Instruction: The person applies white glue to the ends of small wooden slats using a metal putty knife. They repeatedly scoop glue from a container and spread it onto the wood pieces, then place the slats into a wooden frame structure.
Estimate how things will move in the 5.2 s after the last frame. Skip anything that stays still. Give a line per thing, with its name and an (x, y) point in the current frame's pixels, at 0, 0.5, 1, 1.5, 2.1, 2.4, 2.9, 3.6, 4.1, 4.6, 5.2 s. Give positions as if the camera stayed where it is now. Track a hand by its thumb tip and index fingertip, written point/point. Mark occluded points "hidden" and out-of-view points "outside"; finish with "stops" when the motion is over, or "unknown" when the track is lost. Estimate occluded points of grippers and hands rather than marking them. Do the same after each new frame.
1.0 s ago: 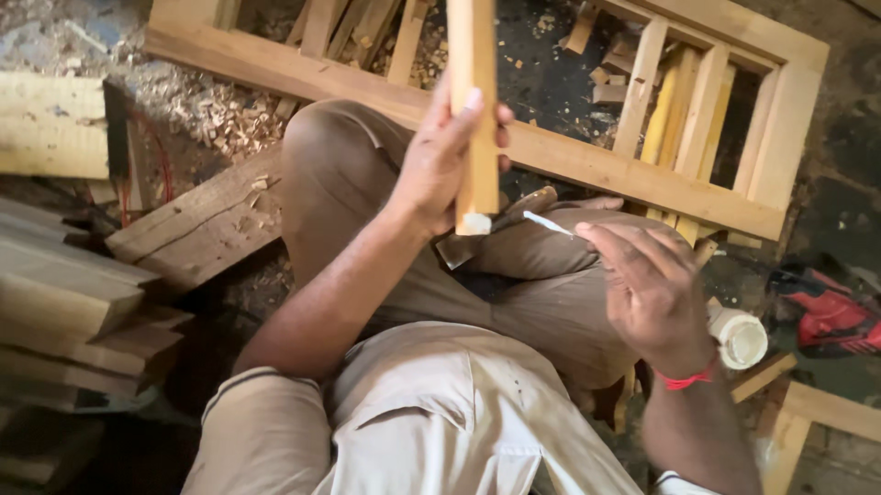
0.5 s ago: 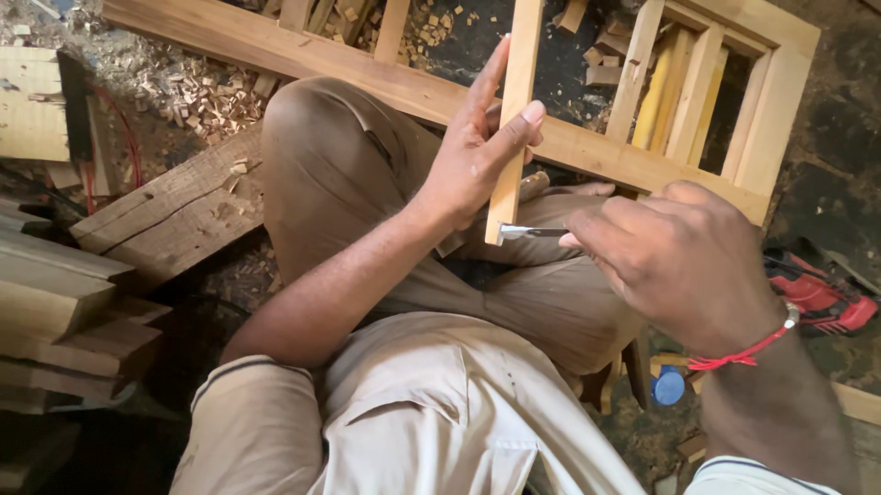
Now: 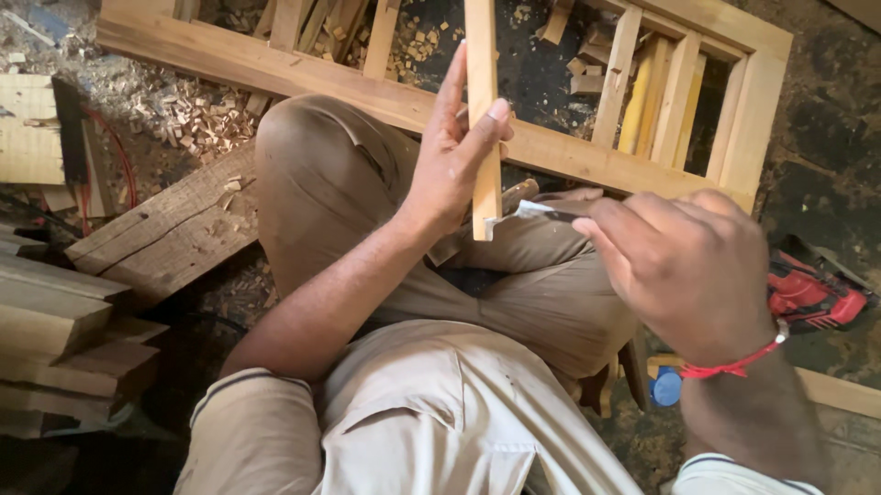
wooden slat with notched ends: (482, 76) (440, 61) (431, 66) (411, 66) (422, 68) (481, 82) (483, 76) (506, 48) outside (517, 27) (515, 34)
flat metal putty knife blade: (574, 219) (542, 262) (523, 271) (518, 270) (566, 246) (597, 210) (607, 200) (744, 99) (707, 100) (714, 101) (715, 100)
left hand: (502, 113)/(464, 45) (461, 93)/(401, 27) (453, 101)/(385, 38) (435, 112)/(359, 43) (435, 95)/(391, 39) (485, 116)/(472, 82) (491, 119)/(477, 91) (512, 76)/(487, 30) (473, 25)/outside (464, 51)/(479, 24) (466, 60)/(481, 31)
right hand: (581, 233)/(602, 226) (537, 281)/(542, 240) (504, 287)/(523, 243) (510, 291)/(513, 241) (566, 267)/(557, 238) (575, 222)/(538, 219) (569, 219)/(532, 210) (696, 125)/(733, 102) (713, 102)/(725, 96) (722, 103)/(729, 101) (726, 102)/(730, 99)

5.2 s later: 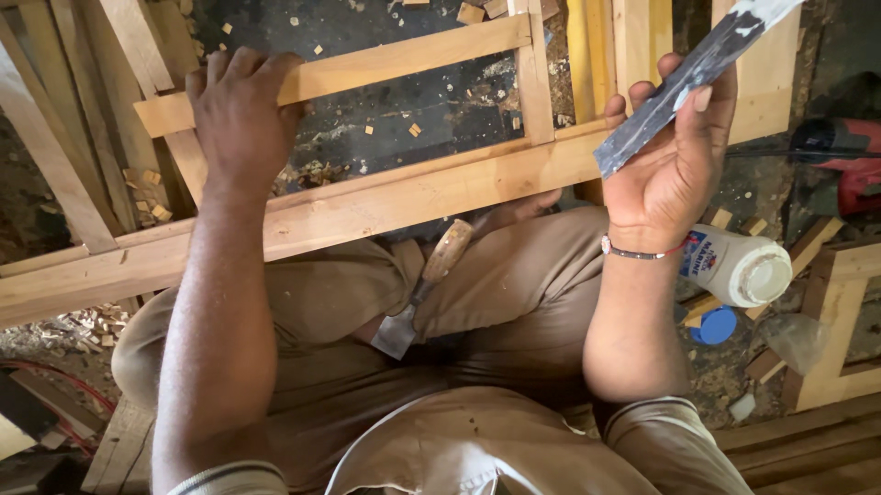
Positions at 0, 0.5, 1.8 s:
wooden slat with notched ends: (336, 73) (360, 66) (348, 47)
flat metal putty knife blade: (690, 81) (677, 132) (789, 292)
left hand: (301, 108)/(293, 63) (306, 91)/(303, 43) unknown
right hand: (706, 96)/(720, 62) (724, 111)/(698, 91) (801, 293)/(785, 283)

